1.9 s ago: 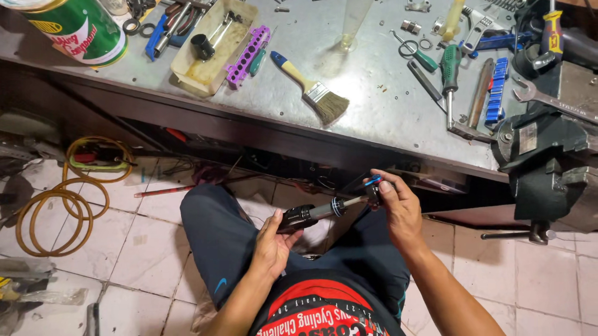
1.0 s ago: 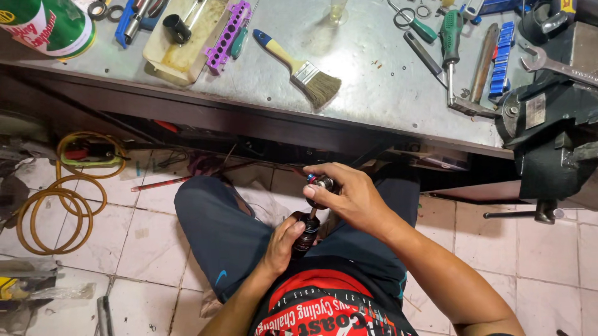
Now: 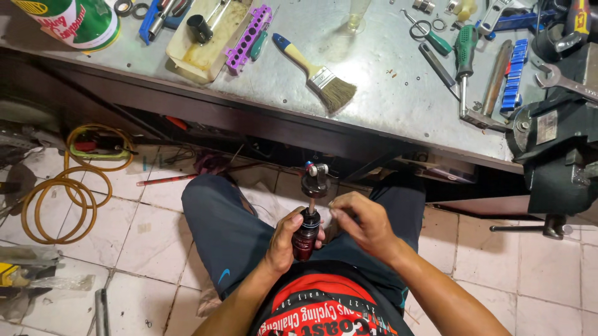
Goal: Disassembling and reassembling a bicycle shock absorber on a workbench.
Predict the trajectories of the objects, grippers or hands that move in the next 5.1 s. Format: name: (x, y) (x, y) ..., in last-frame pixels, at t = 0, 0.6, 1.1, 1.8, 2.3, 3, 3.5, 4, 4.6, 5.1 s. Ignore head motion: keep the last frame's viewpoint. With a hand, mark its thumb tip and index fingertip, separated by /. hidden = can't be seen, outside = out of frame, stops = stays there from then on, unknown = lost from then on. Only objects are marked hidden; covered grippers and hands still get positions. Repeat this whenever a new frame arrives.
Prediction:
black bicycle shock absorber: (309, 217) (297, 220) (309, 224) (311, 218) (304, 216) (303, 195) (281, 187) (266, 188) (274, 194) (283, 198)
left hand: (301, 217)/(322, 222) (287, 213)/(315, 230) (298, 219)/(324, 233) (300, 212)/(326, 226) (292, 211)/(319, 221) (288, 191)/(319, 200) (266, 185)/(298, 191) (252, 188)/(285, 194) (259, 194)/(294, 201) (270, 197)/(300, 206)
right hand: (334, 211)/(333, 210) (414, 77)/(411, 58) (399, 138)/(404, 101) (333, 221)/(320, 211) (370, 195)/(352, 191) (350, 215)/(337, 210) (371, 208)/(358, 204) (417, 207)/(424, 184) (319, 215)/(318, 183) (438, 281)/(436, 258)

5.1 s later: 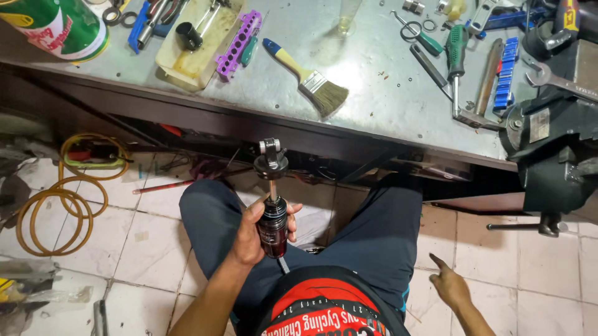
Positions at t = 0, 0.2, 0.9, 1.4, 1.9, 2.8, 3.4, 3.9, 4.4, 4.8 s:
black bicycle shock absorber: (274, 205) (284, 204) (337, 234) (333, 234) (333, 237) (350, 230) (304, 184) (280, 171) (295, 151) (302, 162)
clear plastic measuring cylinder: (349, 12) (349, 12) (349, 12) (349, 12) (349, 12) (349, 12) (349, 12) outside (329, 93) (344, 186)
left hand: (260, 206)/(291, 213) (270, 204)/(300, 212) (327, 240)/(327, 247) (330, 259)/(326, 237) (333, 263)/(327, 238) (345, 265)/(345, 223) (313, 213)/(306, 187) (295, 201)/(291, 179) (321, 181)/(312, 152) (334, 190)/(323, 154)
right hand: (436, 279)/(432, 255) (409, 255)/(411, 243) (342, 205)/(338, 178) (356, 194)/(349, 179) (356, 200)/(348, 187) (360, 204)/(351, 188) (361, 39)/(377, 4) outside (348, 93)/(338, 54) (362, 121)/(333, 95)

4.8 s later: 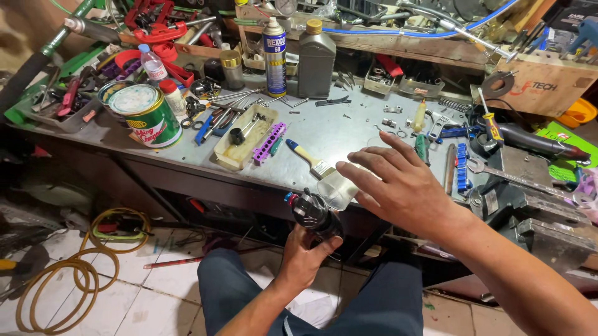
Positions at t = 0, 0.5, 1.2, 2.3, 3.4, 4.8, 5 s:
black bicycle shock absorber: (318, 218) (315, 221) (313, 221) (322, 214) (309, 184) outside outside
clear plastic measuring cylinder: (344, 185) (343, 189) (342, 187) (347, 188) (350, 117) (386, 113) (386, 113)
metal vise handle: (512, 289) (512, 289) (512, 289) (512, 289) (512, 289) (487, 291) (473, 284)
left hand: (341, 238)/(333, 214) (341, 239)/(337, 231) (339, 237)/(333, 232) (337, 233)/(326, 221) (323, 210)/(313, 194) outside outside
right hand: (357, 185)/(340, 167) (345, 185)/(328, 174) (344, 184)/(327, 173) (355, 191)/(342, 171) (343, 125)/(353, 110) (465, 296)/(477, 285) (440, 291)/(449, 272)

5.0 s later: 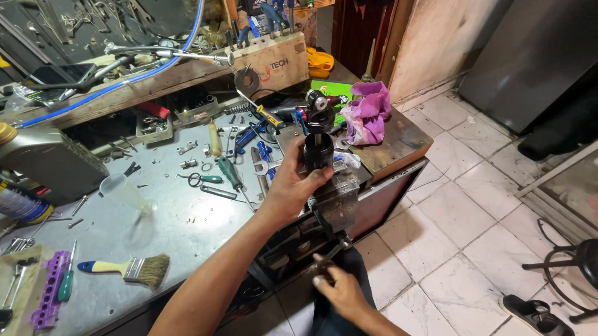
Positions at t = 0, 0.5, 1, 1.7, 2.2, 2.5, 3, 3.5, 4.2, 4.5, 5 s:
metal vise handle: (330, 257) (350, 245) (361, 234) (339, 248) (317, 250) (317, 252) (371, 224) (366, 230) (349, 240) (349, 240) (345, 237)
dark brown cabinet door: (385, 199) (385, 199) (385, 199) (385, 199) (385, 199) (385, 199) (385, 199) (385, 199) (385, 201) (393, 223) (389, 263)
left hand: (331, 170)/(321, 140) (329, 171)/(319, 140) (330, 172)/(320, 139) (331, 172)/(322, 143) (330, 174)/(321, 146) (330, 174)/(321, 144) (332, 174)/(325, 145) (334, 173)/(326, 156) (302, 259)/(299, 238) (304, 319)/(306, 306) (337, 237)/(342, 234)
right hand: (316, 281)/(315, 256) (367, 247)/(362, 229) (374, 237)/(372, 216) (341, 267)/(332, 252) (321, 253)/(316, 268) (349, 233)/(350, 246) (400, 204)/(397, 192) (361, 239)/(383, 231) (395, 193)/(396, 176) (402, 211)/(409, 203) (420, 265)/(418, 249)

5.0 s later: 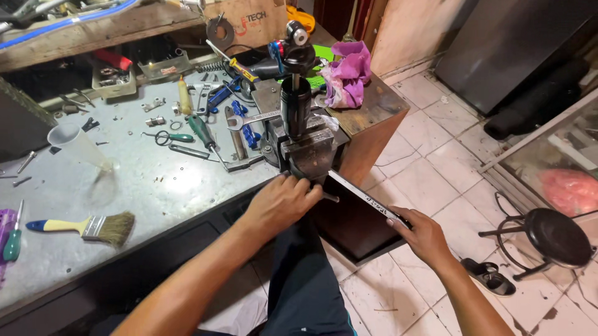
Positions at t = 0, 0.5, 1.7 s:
dark brown cabinet door: (362, 224) (364, 229) (276, 222)
left hand: (311, 192)/(317, 189) (307, 194)/(313, 188) (277, 268)/(278, 249)
right hand: (390, 222)/(389, 208) (384, 226)/(385, 214) (366, 178)/(365, 166)

